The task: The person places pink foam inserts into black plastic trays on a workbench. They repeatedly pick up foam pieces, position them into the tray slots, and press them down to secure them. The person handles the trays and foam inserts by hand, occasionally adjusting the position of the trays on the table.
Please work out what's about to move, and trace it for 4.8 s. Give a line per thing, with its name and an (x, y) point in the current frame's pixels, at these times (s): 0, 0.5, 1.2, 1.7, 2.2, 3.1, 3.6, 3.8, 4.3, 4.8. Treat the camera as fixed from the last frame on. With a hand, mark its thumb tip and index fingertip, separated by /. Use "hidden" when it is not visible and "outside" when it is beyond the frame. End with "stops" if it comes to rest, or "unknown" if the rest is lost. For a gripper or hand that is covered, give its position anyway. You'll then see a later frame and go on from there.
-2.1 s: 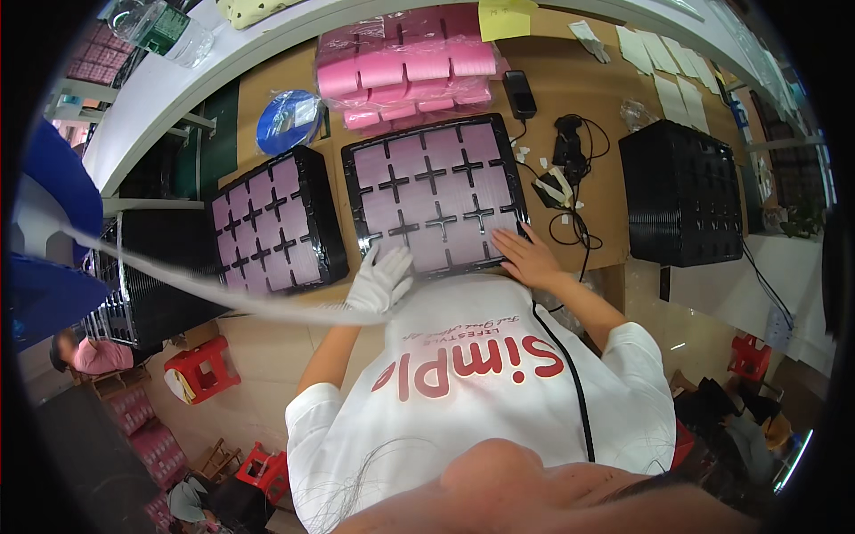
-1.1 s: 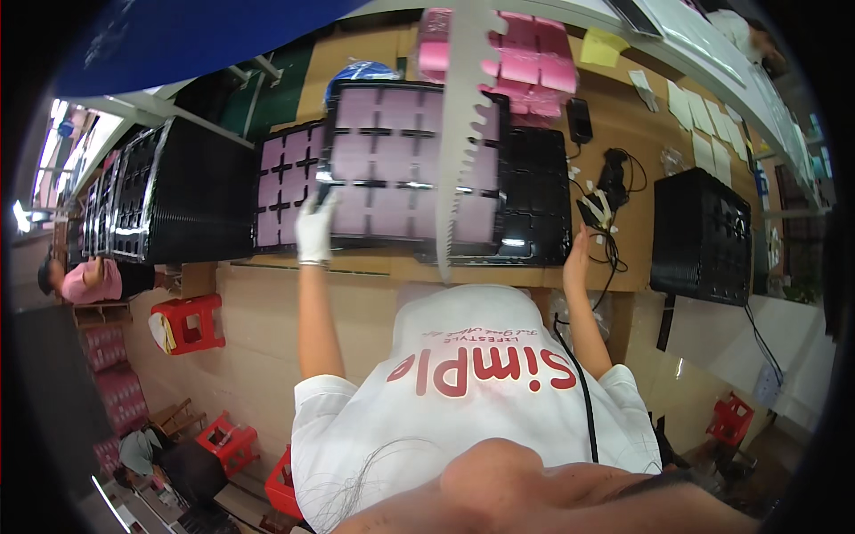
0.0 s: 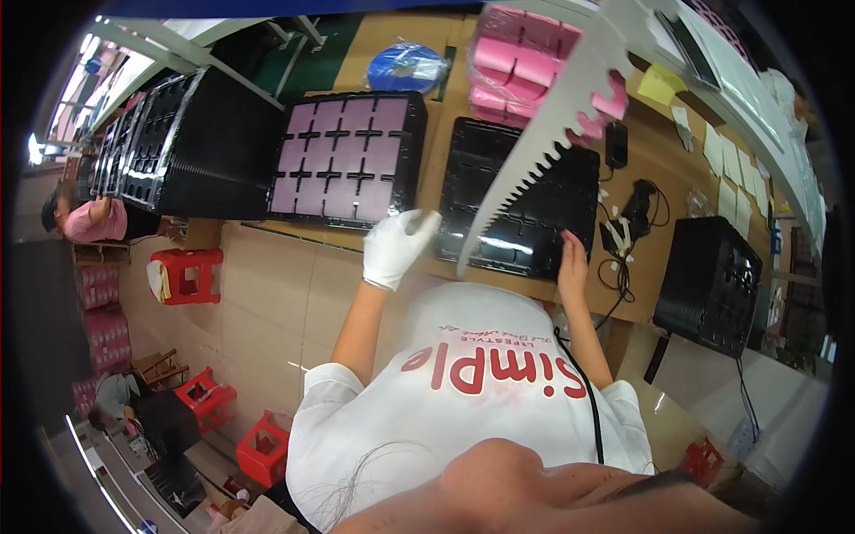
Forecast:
white strip of adhesive tabs: (541, 133) (490, 145) (435, 123) (450, 109) (451, 112) (461, 125) (488, 137) (471, 127) (414, 93) (420, 97)
left hand: (439, 235)/(411, 216) (449, 209)/(456, 210) (421, 224)/(423, 217) (429, 226)/(432, 218) (434, 226)/(435, 218) (444, 218)/(444, 224) (485, 223)/(478, 218) (490, 224)/(487, 223) (486, 228)/(479, 235) (481, 228)/(476, 235)
right hand: (568, 242)/(566, 233) (476, 261)/(474, 256) (471, 176)/(473, 172) (468, 142)/(473, 140) (469, 144)/(475, 137) (499, 178)/(494, 173) (486, 245)/(488, 243) (504, 246)/(510, 243) (565, 161)/(571, 160) (569, 177)/(572, 177)

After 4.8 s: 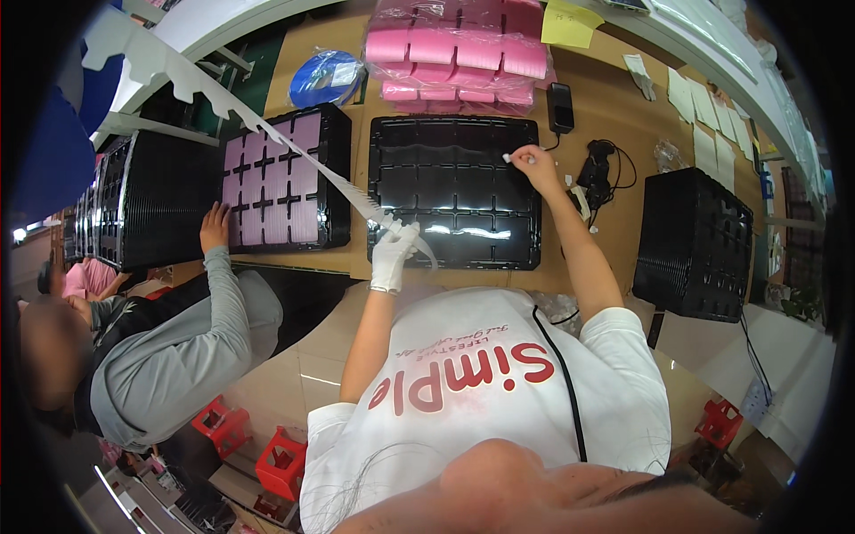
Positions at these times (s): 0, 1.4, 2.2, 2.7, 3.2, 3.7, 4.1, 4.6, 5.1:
white strip of adhesive tabs: (267, 131) (252, 149) (345, 146) (352, 155) (390, 153) (358, 142) (293, 151) (253, 170) (175, 255)
left hand: (415, 225)/(414, 233) (416, 227)/(414, 234) (387, 233)/(389, 237) (373, 243)/(373, 246) (388, 242)/(387, 237) (422, 234)/(422, 235) (425, 236)/(423, 241) (408, 249)/(402, 252) (375, 272)/(369, 274)
right hand: (511, 153)/(515, 152) (506, 141)/(512, 139) (405, 250)/(407, 246) (399, 234)/(403, 229) (413, 241)/(410, 239) (470, 251)/(472, 249) (514, 238)/(520, 237) (578, 282)/(584, 278) (547, 159)/(550, 149)

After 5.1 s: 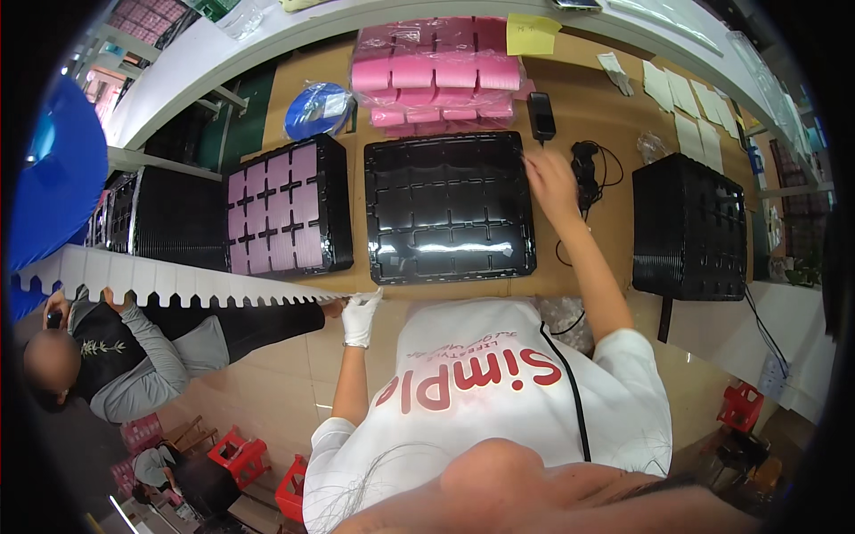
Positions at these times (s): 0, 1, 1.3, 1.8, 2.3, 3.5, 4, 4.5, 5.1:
black plastic tray: (449, 206) (449, 206) (449, 206) (449, 206) (449, 206) (449, 206) (449, 206) (449, 206) (434, 192)
pink slotted foam sheet: hidden (424, 72) (437, 75) (435, 106) (442, 193) (448, 206) (448, 206) (448, 206) (438, 190)
white strip of adhesive tabs: (187, 283) (358, 162) stops
left hand: (380, 292)/(375, 295) (418, 126)/(425, 107) (436, 83)/(442, 63) (327, 125)/(367, 119) (397, 237)/(390, 249) (369, 211)/(358, 198) (395, 182)/(384, 162) (391, 273)/(385, 254) (368, 241)/(348, 233)
right hand: (533, 167)/(534, 157) (449, 47)/(453, 43) (452, 100)/(449, 94) (497, 136)/(499, 132) (505, 229)/(510, 230) (529, 197)/(538, 179) (501, 175)/(505, 152) (521, 267)/(526, 242) (539, 237)/(552, 223)

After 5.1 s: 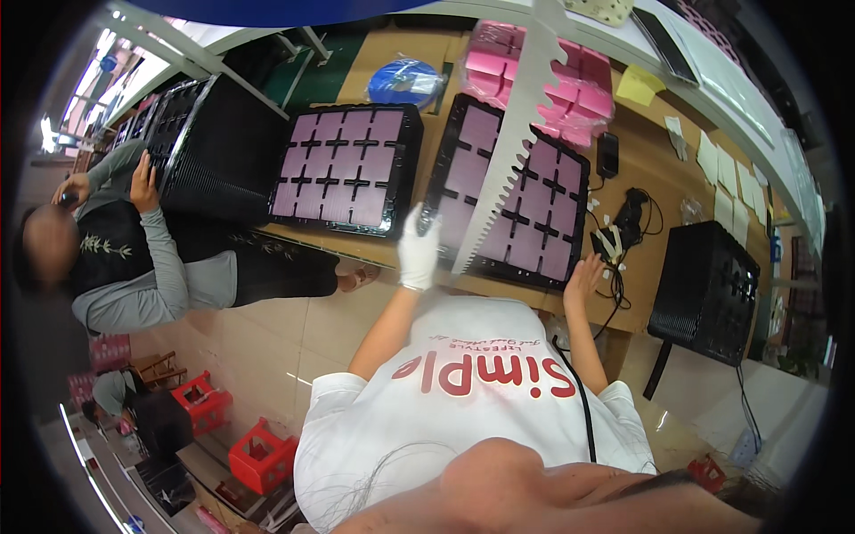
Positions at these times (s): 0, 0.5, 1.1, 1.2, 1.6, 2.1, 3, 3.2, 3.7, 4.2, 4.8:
black plastic tray: (508, 191) (340, 166) stops
pink slotted foam sheet: (510, 191) (338, 166) stops
white strip of adhesive tabs: (514, 133) (514, 133) (514, 133) (514, 133) (514, 133) (468, 146) (305, 89) (310, 91) (342, 83) (384, 93) (368, 99)
left hand: (435, 217)/(414, 204) (271, 195)/(261, 195) (396, 215)/(379, 197) (394, 216)/(378, 198) (449, 254)/(436, 234) (457, 229)/(457, 234) (436, 225)/(433, 225) (437, 226)/(435, 225) (432, 219)/(431, 219) (437, 230)/(434, 228) (435, 228)/(431, 227)
right hand: (581, 262)/(593, 252) (585, 256)/(588, 245) (574, 257)/(579, 245) (573, 255)/(577, 242) (533, 234)/(527, 225) (468, 251)/(469, 248) (464, 154)/(468, 153) (468, 152)/(472, 148) (472, 159)/(475, 156) (464, 151)/(469, 145) (462, 155)/(467, 151)

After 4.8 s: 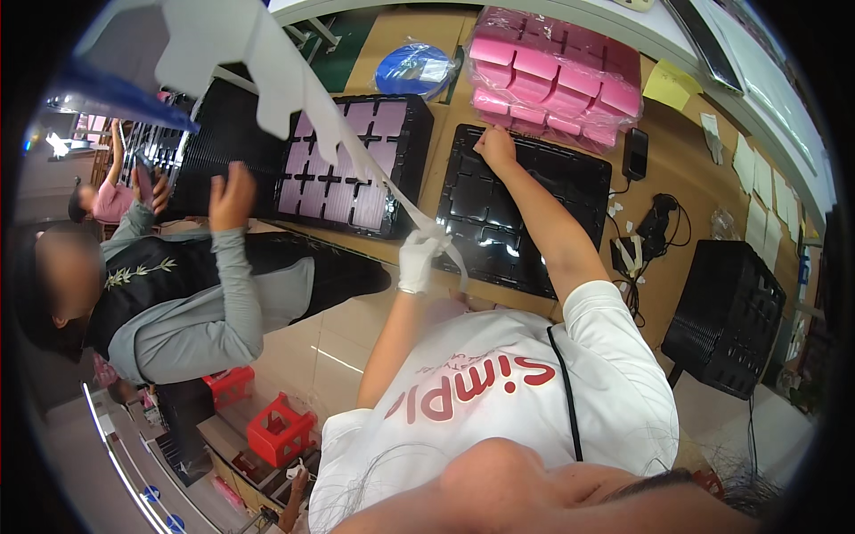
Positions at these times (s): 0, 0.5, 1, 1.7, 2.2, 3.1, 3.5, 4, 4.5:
white strip of adhesive tabs: (331, 127) (444, 147) (482, 119) (323, 172) (347, 147) (447, 169) (389, 188) (386, 182) (399, 185)
left hand: (439, 233)/(438, 230) (456, 230)/(454, 222) (482, 232)/(481, 226) (491, 235)/(485, 234) (487, 236)/(482, 236) (471, 231)/(470, 228) (443, 240)/(439, 240) (432, 245)/(431, 245) (443, 240)/(440, 242)
right hand: (475, 149)/(480, 144) (481, 225)/(478, 224) (512, 232)/(516, 232) (582, 170)/(588, 171) (579, 175)/(583, 175) (487, 251)/(490, 248) (466, 255)/(469, 252) (461, 240)/(465, 237) (478, 243)/(474, 242)

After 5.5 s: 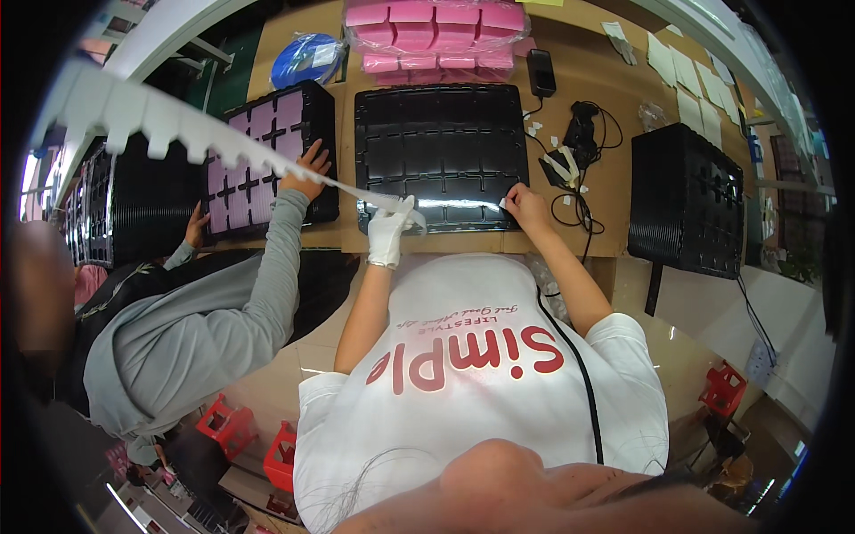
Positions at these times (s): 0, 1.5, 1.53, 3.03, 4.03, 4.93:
white strip of adhesive tabs: (234, 144) (202, 222) (192, 220) (186, 175) (338, 95) (338, 95)
left hand: (412, 201)/(409, 205) (393, 230)/(389, 236) (393, 230)/(389, 236) (414, 217)/(407, 220) (341, 108)/(315, 96) (382, 93)/(371, 95)
right hand: (506, 200)/(511, 199) (478, 44)/(472, 32) (471, 34)/(465, 23) (456, 25)/(464, 21) (462, 22)/(467, 22) (463, 25)/(468, 21)

